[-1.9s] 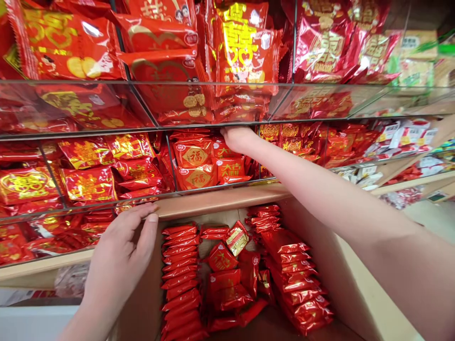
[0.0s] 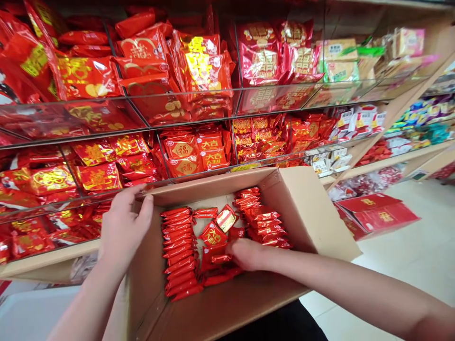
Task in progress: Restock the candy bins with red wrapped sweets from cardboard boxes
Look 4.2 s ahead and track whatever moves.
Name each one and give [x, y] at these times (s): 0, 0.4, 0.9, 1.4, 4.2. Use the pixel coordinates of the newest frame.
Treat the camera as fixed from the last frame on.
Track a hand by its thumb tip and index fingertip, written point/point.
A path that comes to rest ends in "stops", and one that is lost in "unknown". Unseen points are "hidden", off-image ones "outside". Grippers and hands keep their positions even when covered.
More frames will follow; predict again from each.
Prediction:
red sweet packet with gold emblem: [226, 256] [209, 244] [215, 240] [208, 215] hidden
left hand: [151, 198]/[147, 187] [200, 237]/[188, 218] [210, 238]/[197, 215] [197, 212]/[198, 212] [162, 197]/[154, 187]
right hand: [238, 258]/[232, 260] [235, 245]/[224, 246] [233, 223]/[241, 232] [225, 236]/[230, 226] unknown

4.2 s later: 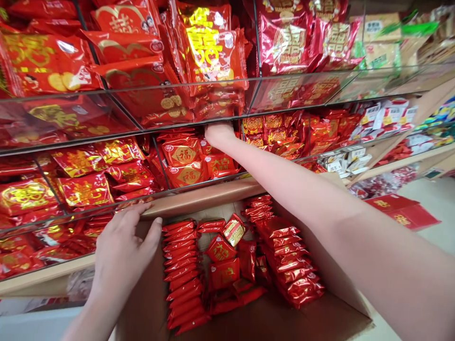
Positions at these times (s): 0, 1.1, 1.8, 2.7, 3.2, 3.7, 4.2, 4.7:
red sweet packet with gold lettering: [211, 226] hidden [245, 167] [232, 153] [219, 267] [224, 286] [210, 257] [213, 266]
left hand: [159, 217]/[151, 203] [155, 220]/[146, 204] [155, 222]/[146, 204] [156, 222]/[149, 204] [156, 223]/[148, 205] [153, 223]/[147, 205] [153, 222]/[146, 205] [204, 250]/[204, 231]

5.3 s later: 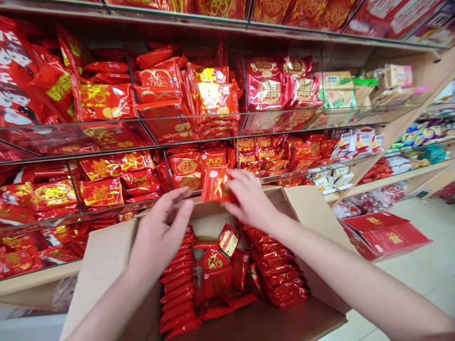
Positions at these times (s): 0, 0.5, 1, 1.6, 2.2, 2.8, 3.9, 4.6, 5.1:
red sweet packet with gold lettering: [218, 186] [212, 153] hidden hidden hidden hidden hidden hidden hidden
left hand: [189, 204]/[185, 190] [158, 204]/[160, 206] stops
right hand: [223, 203]/[222, 190] [219, 156]/[217, 154] [216, 149]/[213, 150] [215, 147]/[213, 148] [213, 147]/[214, 150] [197, 155]/[206, 152] [215, 145]/[213, 147] [197, 162]/[205, 152] [194, 159]/[205, 154]

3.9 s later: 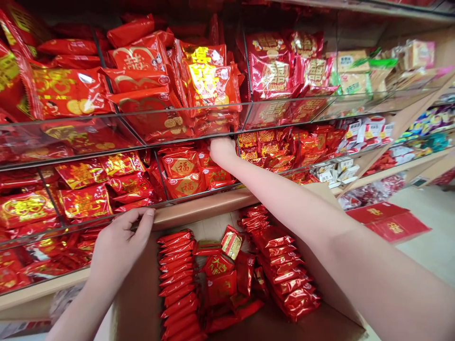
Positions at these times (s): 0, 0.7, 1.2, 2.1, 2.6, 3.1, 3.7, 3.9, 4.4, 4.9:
left hand: [151, 213]/[152, 215] [151, 213]/[153, 214] [150, 214]/[151, 214] [151, 214]/[152, 214] [150, 214]/[152, 215] [151, 213]/[153, 215] [153, 214]/[153, 215] [153, 214]/[154, 215] [153, 215]/[155, 217] [149, 224]/[152, 211]
right hand: [214, 141]/[212, 143] [195, 161]/[203, 148] [191, 158]/[203, 151] [208, 145]/[207, 144] [212, 143]/[213, 142] [211, 144]/[211, 141] [204, 151]/[206, 145] [199, 159]/[204, 148] [202, 190]/[208, 190] [218, 245]/[212, 241]

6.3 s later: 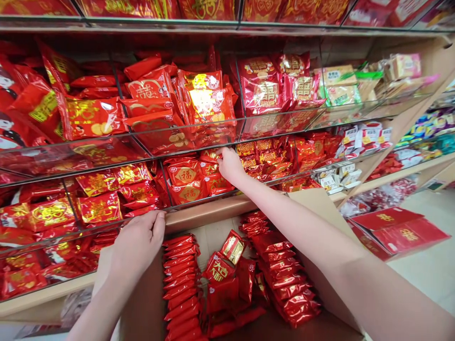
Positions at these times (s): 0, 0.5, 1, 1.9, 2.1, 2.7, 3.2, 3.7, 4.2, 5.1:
red sweet packet with gold lettering: [223, 296] [223, 296] [223, 296] [223, 296] [223, 296] [223, 296] [223, 296] [222, 295] [216, 280] [215, 259]
left hand: [163, 217]/[162, 224] [162, 216]/[161, 225] [162, 217]/[161, 226] [161, 217]/[161, 227] [161, 217]/[160, 226] [161, 219]/[160, 228] [164, 220]/[162, 228] [165, 219]/[163, 227] [203, 259]/[204, 270] [195, 242]/[200, 255]
right hand: [221, 157]/[217, 154] [215, 154]/[213, 155] [217, 159]/[212, 156] [208, 171]/[210, 154] [201, 171]/[207, 154] [205, 174]/[208, 162] [231, 336]/[235, 311] [226, 300]/[225, 290] [217, 267]/[217, 265] [221, 257]/[220, 257]

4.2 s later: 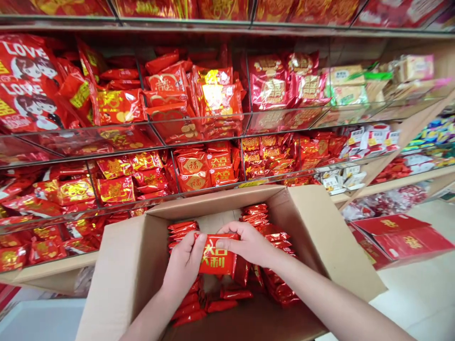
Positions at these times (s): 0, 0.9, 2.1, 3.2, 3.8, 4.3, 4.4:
red sweet packet with gold lettering: [217, 255] [216, 237] [230, 151] [223, 163] stops
red sweet packet with gold lettering: [235, 294] [235, 294] [235, 294] [229, 291] [231, 260] [233, 233] [234, 232]
left hand: [206, 236]/[206, 247] [199, 220]/[203, 234] [173, 196]/[173, 194] [173, 196]/[173, 193] [218, 234]/[222, 236] [213, 223]/[217, 233] [213, 221]/[217, 230]
right hand: [218, 242]/[218, 243] [222, 234]/[221, 236] [226, 156]/[224, 148] [237, 306]/[234, 290] [229, 236]/[228, 246] [249, 214]/[246, 228] [253, 211]/[249, 226]

